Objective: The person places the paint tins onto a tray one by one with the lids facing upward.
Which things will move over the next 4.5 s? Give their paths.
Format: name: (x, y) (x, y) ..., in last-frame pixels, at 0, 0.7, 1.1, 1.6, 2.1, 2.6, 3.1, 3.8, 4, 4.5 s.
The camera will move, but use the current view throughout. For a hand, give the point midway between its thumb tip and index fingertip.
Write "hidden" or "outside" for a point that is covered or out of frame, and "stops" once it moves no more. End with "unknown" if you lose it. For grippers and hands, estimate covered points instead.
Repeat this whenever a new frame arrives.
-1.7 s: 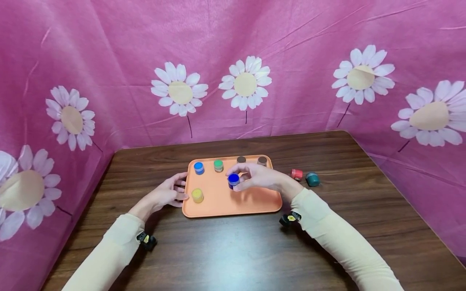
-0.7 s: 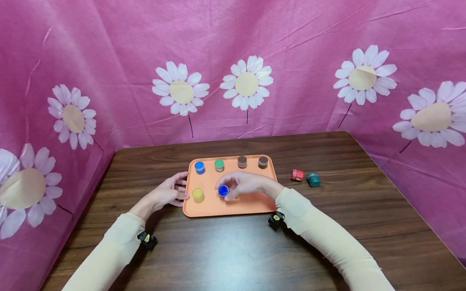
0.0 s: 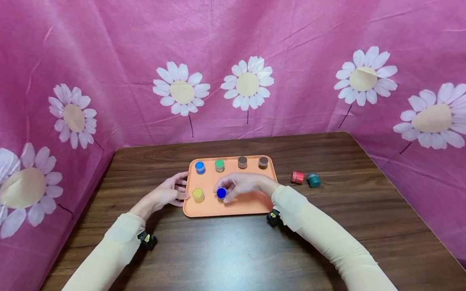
right hand: (223, 200) (224, 203) (224, 204) (224, 205) (224, 203) (236, 193) (275, 179) (296, 176) (296, 177) (294, 184)

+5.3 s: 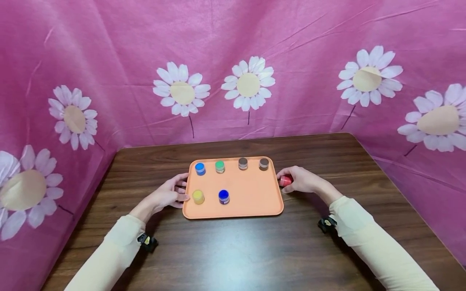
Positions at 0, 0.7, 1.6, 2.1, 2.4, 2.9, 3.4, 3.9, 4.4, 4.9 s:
red paint tin: (286, 180) (287, 181) (286, 182) (282, 180) (278, 180) (273, 179) (265, 180) (258, 183) (254, 185) (252, 188)
right hand: (286, 188) (286, 188) (285, 187) (282, 183) (279, 183) (275, 184) (266, 184) (260, 187) (255, 188) (253, 193)

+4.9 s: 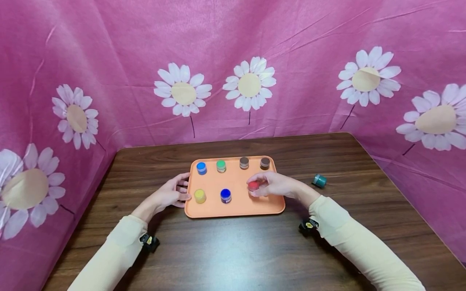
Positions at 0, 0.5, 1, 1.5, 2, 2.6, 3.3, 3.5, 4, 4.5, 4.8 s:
right hand: (254, 192) (255, 193) (254, 194) (254, 195) (252, 192) (252, 191) (260, 188) (271, 184) (309, 169) (328, 179) (325, 182)

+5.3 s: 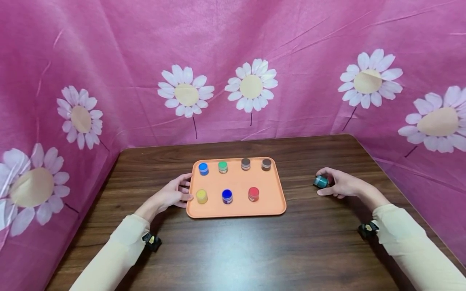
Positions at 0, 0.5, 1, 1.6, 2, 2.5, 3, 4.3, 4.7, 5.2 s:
dark green paint tin: (321, 182) (321, 183) (321, 183) (319, 185) (312, 185) (296, 185) (282, 189) (273, 192) stops
right hand: (324, 185) (324, 186) (323, 186) (321, 188) (315, 189) (299, 189) (285, 194) (277, 197) stops

